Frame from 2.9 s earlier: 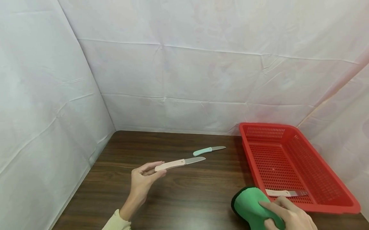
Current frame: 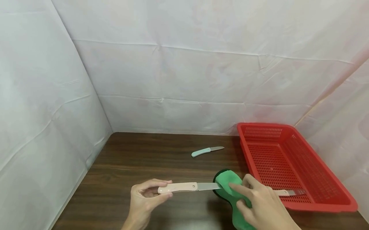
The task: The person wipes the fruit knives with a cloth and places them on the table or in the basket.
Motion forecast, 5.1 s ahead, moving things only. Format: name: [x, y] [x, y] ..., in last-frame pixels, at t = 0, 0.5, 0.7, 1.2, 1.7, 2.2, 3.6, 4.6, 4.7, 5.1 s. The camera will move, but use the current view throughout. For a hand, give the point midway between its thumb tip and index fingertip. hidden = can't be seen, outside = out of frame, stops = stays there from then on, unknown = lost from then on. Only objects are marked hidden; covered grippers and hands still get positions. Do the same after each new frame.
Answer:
green cloth sponge pad: [237, 199] [233, 195] [229, 194] [222, 194] [229, 196] [235, 195] [222, 195] [230, 193] [226, 193] [215, 194]
right hand: [233, 196] [232, 190] [224, 193] [219, 200] [227, 200] [233, 195] [222, 203] [227, 194] [223, 194] [215, 203]

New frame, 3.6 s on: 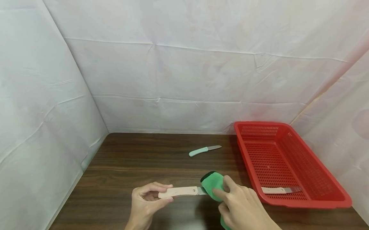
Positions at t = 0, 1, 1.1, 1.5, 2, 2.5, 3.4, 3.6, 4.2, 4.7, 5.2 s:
pink-handled fruit knife: [191, 191] [188, 189] [190, 190] [191, 192] [186, 189] [183, 187] [188, 192] [187, 189] [191, 191] stops
green cloth sponge pad: [220, 194] [228, 192] [223, 192] [213, 193] [222, 194] [229, 198] [233, 200] [235, 198] [228, 192] [216, 190] [219, 193]
left hand: [167, 199] [165, 197] [167, 197] [170, 197] [163, 195] [160, 189] [166, 195] [165, 196] [171, 198] [173, 197] [171, 199]
right hand: [220, 202] [225, 193] [221, 194] [213, 202] [222, 202] [230, 201] [232, 198] [233, 193] [228, 188] [213, 201] [220, 204]

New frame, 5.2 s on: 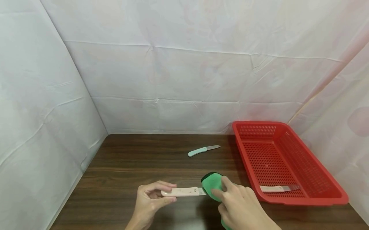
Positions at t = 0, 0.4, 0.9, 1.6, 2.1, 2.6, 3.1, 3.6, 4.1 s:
green cloth sponge pad: [218, 192] [223, 192] [227, 191] [214, 188] [216, 192] [223, 193] [229, 192] [229, 190] [214, 192]
left hand: [171, 198] [167, 198] [166, 198] [171, 196] [169, 198] [164, 199] [165, 200] [165, 201] [168, 200]
right hand: [219, 203] [224, 201] [225, 192] [212, 201] [216, 202] [224, 201] [226, 194] [226, 192] [213, 202]

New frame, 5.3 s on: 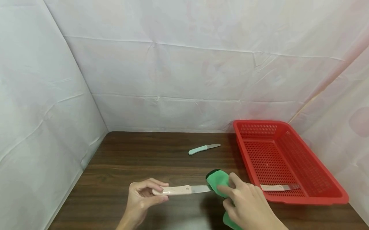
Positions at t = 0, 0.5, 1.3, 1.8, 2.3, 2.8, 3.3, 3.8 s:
pink-handled fruit knife: [186, 190] [185, 189] [191, 192] [185, 182] [197, 167] [230, 161] [261, 160] [273, 160]
green cloth sponge pad: [224, 192] [229, 189] [214, 192] [229, 197] [231, 199] [230, 202] [229, 206] [234, 215]
left hand: [163, 198] [164, 197] [168, 198] [164, 189] [176, 174] [211, 165] [243, 163] [258, 162]
right hand: [223, 198] [226, 189] [211, 202] [225, 196] [229, 200] [228, 205] [230, 210] [238, 224]

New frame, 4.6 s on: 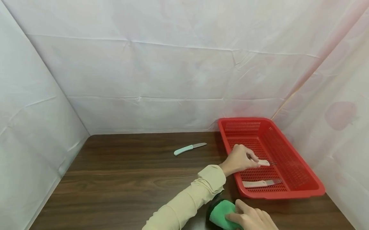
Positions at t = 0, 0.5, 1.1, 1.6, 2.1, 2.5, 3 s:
pink-handled fruit knife: [263, 163] [259, 167] [256, 171] stops
left hand: [260, 165] [254, 171] [250, 172] [251, 171] [259, 168] [261, 163] [251, 155]

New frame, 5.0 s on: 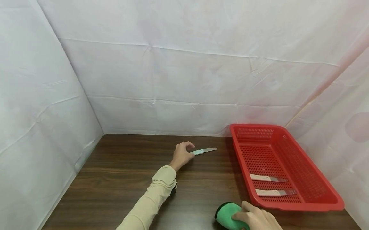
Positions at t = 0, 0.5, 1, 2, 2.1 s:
left hand: [194, 152] [190, 156] [190, 154] [186, 150] [185, 150]

